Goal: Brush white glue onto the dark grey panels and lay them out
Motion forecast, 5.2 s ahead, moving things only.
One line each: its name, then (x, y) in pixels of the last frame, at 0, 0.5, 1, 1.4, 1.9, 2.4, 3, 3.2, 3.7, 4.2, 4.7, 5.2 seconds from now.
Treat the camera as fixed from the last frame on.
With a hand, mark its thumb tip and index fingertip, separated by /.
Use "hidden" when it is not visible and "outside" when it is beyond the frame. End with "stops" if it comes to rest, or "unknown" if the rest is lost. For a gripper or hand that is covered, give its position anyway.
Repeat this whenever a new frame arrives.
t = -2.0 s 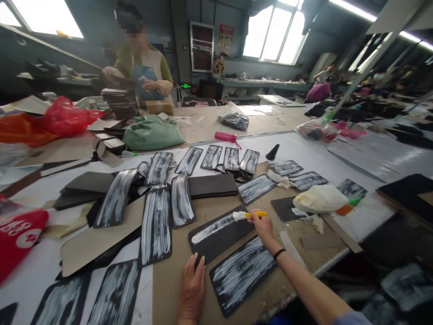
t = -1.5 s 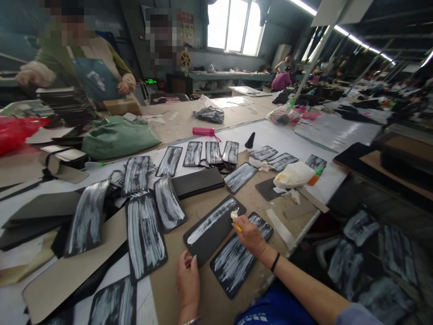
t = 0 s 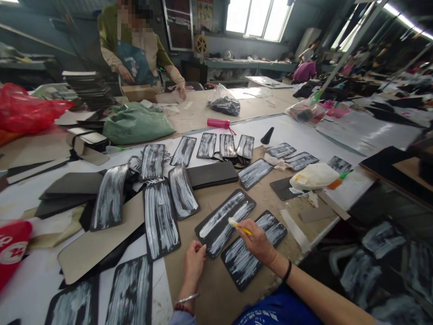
yellow-handled glue brush: (241, 228) (221, 226) (254, 193) (248, 192) (255, 204) (216, 231) (229, 229) (223, 240) (252, 206) (238, 207) (255, 216) (245, 234)
right hand: (242, 226)/(239, 225) (222, 222)/(222, 224) (254, 189)/(254, 192) (249, 187)/(248, 190) (252, 205)/(250, 205) (219, 225)/(218, 226) (226, 229)/(226, 230) (228, 231)/(226, 233) (252, 203)/(251, 203) (239, 204)/(238, 206) (256, 213)/(251, 212) (244, 235)/(239, 234)

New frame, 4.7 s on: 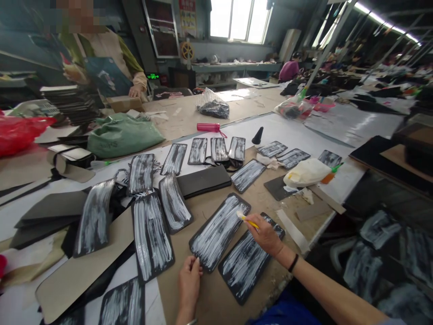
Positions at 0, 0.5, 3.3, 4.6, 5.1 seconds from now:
yellow-handled glue brush: (248, 222) (238, 243) outside hidden hidden
dark grey rounded panel: (220, 231) (221, 230) outside hidden hidden
left hand: (200, 255)/(198, 260) (200, 255)/(198, 260) outside unknown
right hand: (249, 219)/(244, 218) (237, 245)/(233, 244) outside unknown

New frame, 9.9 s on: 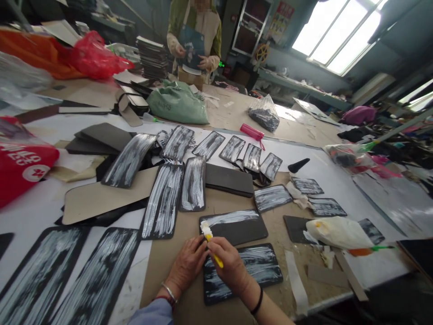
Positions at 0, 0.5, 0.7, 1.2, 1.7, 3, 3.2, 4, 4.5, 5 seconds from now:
yellow-handled glue brush: (212, 244) (268, 223) (270, 223) (257, 236) (229, 236) (278, 241) (287, 242) (245, 251) (228, 246) (280, 229)
right hand: (213, 251)/(205, 247) (269, 227)/(265, 221) (270, 226)/(266, 220) (259, 237)/(254, 234) (234, 233)/(231, 232) (281, 242)/(278, 241) (287, 244)/(283, 240) (245, 252)/(241, 249) (232, 245)/(228, 244) (283, 227)/(279, 226)

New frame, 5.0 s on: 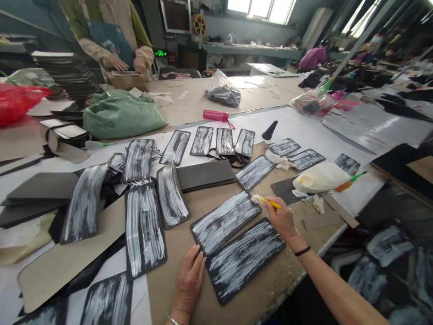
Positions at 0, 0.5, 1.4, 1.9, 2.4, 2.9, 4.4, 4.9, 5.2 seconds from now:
yellow-handled glue brush: (267, 202) (255, 209) (249, 225) (274, 205) (251, 197) (251, 199) (201, 251) (241, 204) (261, 203)
dark grey rounded panel: (226, 222) (226, 222) (228, 219) (225, 223) (220, 228) (220, 228) (177, 322) (166, 306) (166, 306)
left hand: (202, 260)/(205, 251) (203, 260)/(205, 252) (201, 242)/(195, 240) (202, 249)/(197, 253) (200, 253)/(191, 252) (199, 254)/(190, 254) unknown
right hand: (267, 200)/(265, 200) (252, 212)/(246, 209) (247, 230)/(240, 227) (272, 201)/(270, 205) (252, 200)/(252, 201) (254, 205)/(251, 202) (202, 257)/(206, 258) (238, 208)/(240, 211) (259, 205)/(256, 202)

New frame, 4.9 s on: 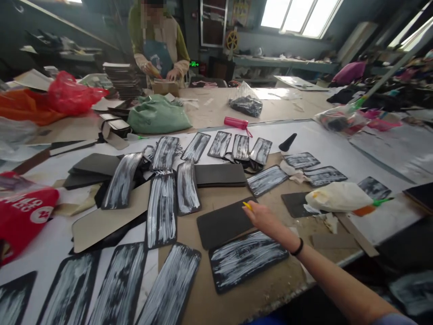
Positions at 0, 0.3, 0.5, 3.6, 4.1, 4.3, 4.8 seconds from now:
yellow-handled glue brush: (248, 206) (268, 211) (263, 212) (345, 209) (224, 213) (227, 212) (273, 199)
right hand: (245, 209)/(246, 212) (266, 213)/(263, 209) (263, 217)/(259, 206) (344, 204)/(345, 210) (225, 207)/(227, 210) (228, 205)/(230, 208) (274, 193)/(274, 199)

